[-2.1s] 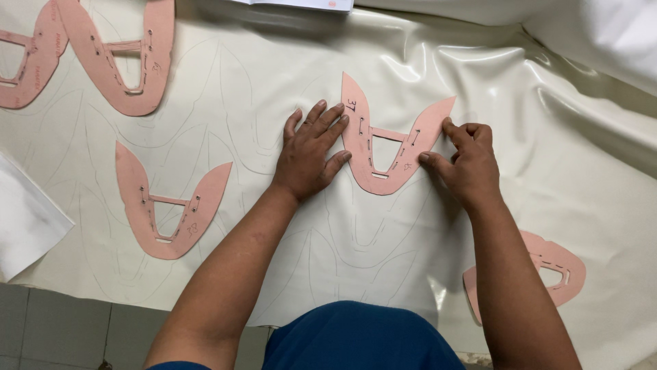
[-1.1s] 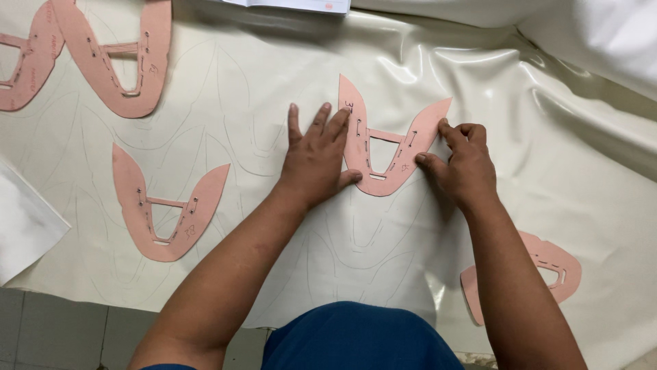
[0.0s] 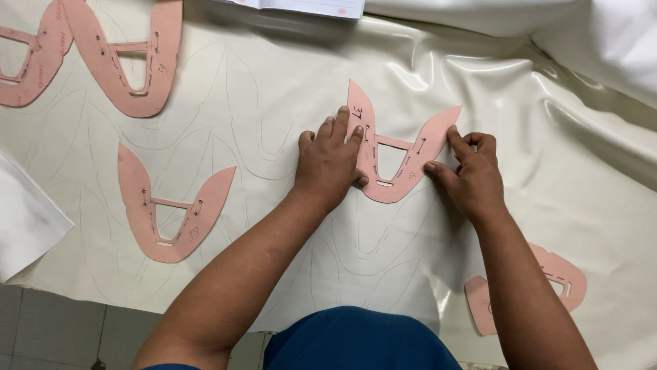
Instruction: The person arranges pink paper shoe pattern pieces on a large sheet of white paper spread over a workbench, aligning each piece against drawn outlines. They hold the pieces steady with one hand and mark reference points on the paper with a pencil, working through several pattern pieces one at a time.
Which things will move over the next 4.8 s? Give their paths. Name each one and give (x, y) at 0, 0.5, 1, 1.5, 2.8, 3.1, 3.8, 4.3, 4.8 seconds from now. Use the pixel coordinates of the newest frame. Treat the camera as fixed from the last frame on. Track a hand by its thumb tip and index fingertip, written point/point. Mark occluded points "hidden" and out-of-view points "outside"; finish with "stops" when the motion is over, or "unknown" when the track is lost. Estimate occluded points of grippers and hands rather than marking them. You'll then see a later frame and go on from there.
thin yellow pencil: hidden hidden hidden (358, 86) (396, 134) (396, 145) (421, 149) (436, 141) (457, 113)
left hand: (365, 184)/(358, 130) (373, 164)/(370, 123) (407, 166)/(401, 145) (379, 167)/(376, 127) (361, 163)/(359, 154) (366, 156)/(365, 133) (367, 167)/(371, 132) (372, 166)/(403, 138) (370, 169)/(405, 139)
right hand: (426, 168)/(451, 129) (459, 103)/(452, 98) (354, 140)/(355, 144) (359, 76)/(360, 81) (404, 135)/(404, 132) (399, 148)/(397, 144) (423, 150)/(425, 149) (433, 142)/(433, 140) (456, 112)/(458, 112)

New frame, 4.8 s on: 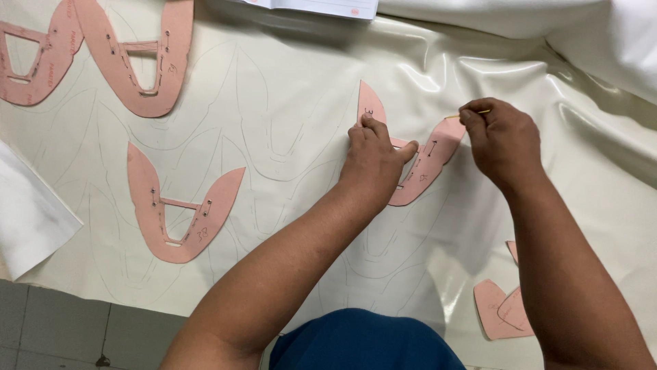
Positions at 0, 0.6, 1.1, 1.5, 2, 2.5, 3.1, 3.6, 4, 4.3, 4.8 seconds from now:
thin yellow pencil: (467, 114) (481, 128) (420, 202) (429, 182) (443, 150) (380, 172) (369, 79) (422, 169) (403, 186) (416, 182) (433, 172)
left hand: (377, 170)/(413, 140) (374, 168)/(411, 140) (378, 164)/(411, 136) (385, 166)/(409, 139) (398, 171)/(404, 139) (411, 197)/(416, 174) (392, 171)/(395, 139) (374, 166)/(385, 143) (373, 168)/(384, 141) (371, 169)/(384, 144) (369, 169)/(382, 149)
right hand: (466, 113)/(467, 113) (478, 130)/(480, 129) (419, 207)/(419, 200) (387, 203)/(384, 196) (443, 157)/(436, 146) (378, 180)/(373, 180) (377, 80)/(374, 82) (426, 171)/(422, 165) (409, 191)/(405, 185) (417, 186)/(419, 182) (432, 172)/(432, 168)

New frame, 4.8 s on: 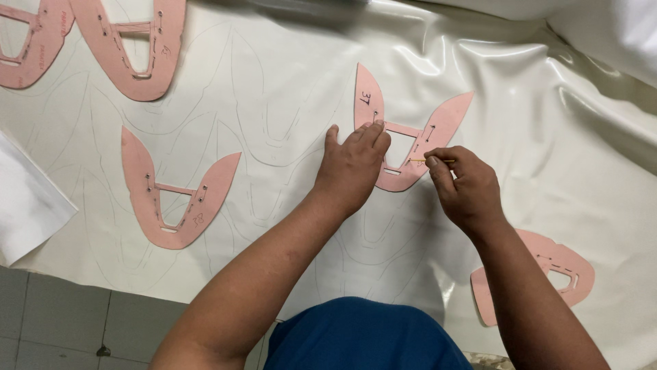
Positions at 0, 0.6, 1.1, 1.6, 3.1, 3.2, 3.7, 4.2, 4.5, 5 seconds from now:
pink U-shaped shoe pattern marked 37: (401, 128) (401, 129) (401, 129) (401, 130) (401, 131) (400, 131) (399, 129) (399, 129) (398, 128) (384, 131)
thin yellow pencil: (431, 160) (437, 147) (411, 153) (393, 160) (383, 129) (383, 129) (458, 130) (446, 140) (441, 141) (442, 175)
left hand: (367, 158)/(380, 138) (365, 161)/(377, 140) (365, 158)/(376, 142) (369, 165)/(377, 141) (381, 167)/(384, 143) (379, 168)/(381, 150) (373, 170)/(410, 149) (375, 171)/(409, 151) (374, 169)/(407, 150) (361, 173)/(372, 147)
right hand: (431, 160)/(431, 156) (437, 147)/(438, 145) (411, 154)/(411, 149) (396, 162)/(397, 158) (384, 130)/(387, 125) (387, 131)/(387, 130) (460, 131)/(456, 127) (447, 137)/(449, 135) (441, 141)/(443, 140) (458, 196)/(444, 186)

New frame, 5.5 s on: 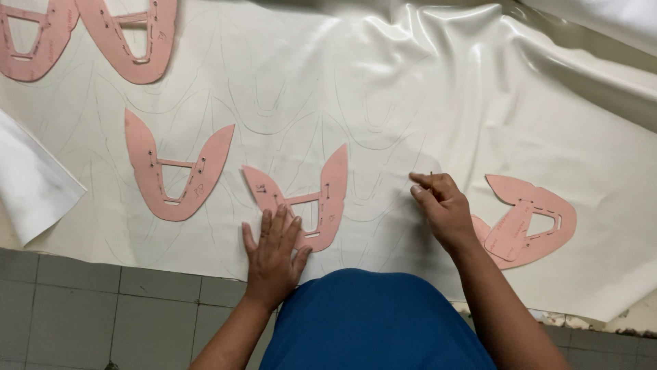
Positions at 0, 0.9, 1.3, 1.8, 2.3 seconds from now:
thin yellow pencil: (431, 176) (402, 161) (415, 169) (393, 226) (398, 222)
right hand: (418, 189)/(412, 186) (393, 157)/(384, 155) (406, 164)/(396, 162) (383, 225)/(375, 218) (390, 220)/(382, 216)

